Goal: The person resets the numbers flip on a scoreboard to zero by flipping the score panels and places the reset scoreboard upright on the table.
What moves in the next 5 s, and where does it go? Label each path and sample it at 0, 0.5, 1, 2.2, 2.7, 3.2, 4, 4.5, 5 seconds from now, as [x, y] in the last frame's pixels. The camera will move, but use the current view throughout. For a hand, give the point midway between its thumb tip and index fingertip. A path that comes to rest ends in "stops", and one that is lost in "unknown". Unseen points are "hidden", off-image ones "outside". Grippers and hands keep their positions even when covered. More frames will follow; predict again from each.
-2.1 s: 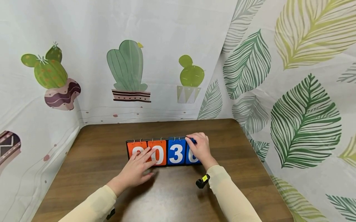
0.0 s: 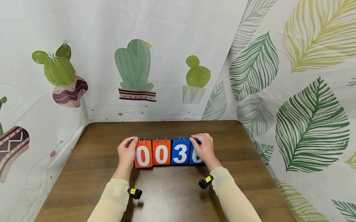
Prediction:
right hand: [186, 137] [186, 137] [186, 137] [168, 134] [169, 137] [168, 137] [171, 128] [178, 125] [177, 129]

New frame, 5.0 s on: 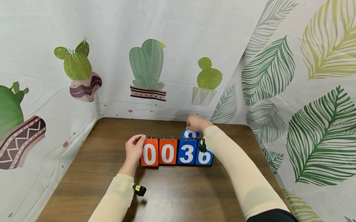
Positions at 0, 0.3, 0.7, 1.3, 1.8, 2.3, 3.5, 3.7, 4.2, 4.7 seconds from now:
blue number card (2, with 3 on the back): [191, 134] [191, 134] [191, 131] [191, 126] [191, 126] [189, 140] [188, 150] [188, 151] stops
right hand: [184, 130] [184, 130] [186, 127] [187, 117] [184, 119] [182, 139] [179, 161] [178, 163] [177, 163] [184, 145]

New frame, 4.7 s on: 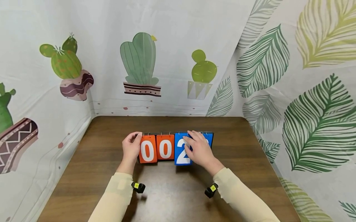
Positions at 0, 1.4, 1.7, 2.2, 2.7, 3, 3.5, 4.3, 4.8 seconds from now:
blue number card (1, with 2 on the back): hidden hidden hidden hidden hidden hidden [187, 127] [187, 119] [186, 125]
right hand: [180, 141] [180, 129] [177, 129] [172, 131] [175, 129] [176, 129] [178, 122] [179, 112] [182, 120]

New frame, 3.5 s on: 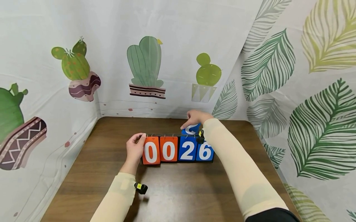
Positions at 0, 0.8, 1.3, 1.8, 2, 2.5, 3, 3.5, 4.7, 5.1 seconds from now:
blue number card (1, with 2 on the back): [191, 129] [190, 121] [190, 126] [188, 139] [187, 142] [187, 149] stops
right hand: [182, 124] [183, 114] [185, 122] [184, 143] [181, 149] [179, 162] [179, 165] [180, 164] [189, 128] [192, 97]

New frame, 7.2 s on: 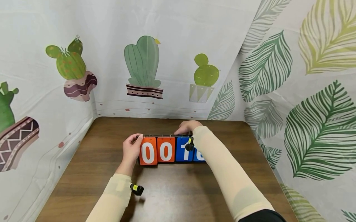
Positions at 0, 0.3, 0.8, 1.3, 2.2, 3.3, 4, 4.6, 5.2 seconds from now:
blue number card (0, with 1 on the back): hidden hidden hidden [188, 134] [191, 126] [188, 130] [187, 148] stops
right hand: [173, 133] [173, 134] [175, 134] [176, 133] [183, 118] [178, 129] [176, 158] [174, 163] [174, 162]

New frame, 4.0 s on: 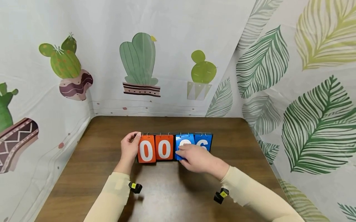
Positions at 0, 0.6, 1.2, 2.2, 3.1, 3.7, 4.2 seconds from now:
right hand: [174, 157] [172, 161] [172, 160] [190, 123] [196, 135] stops

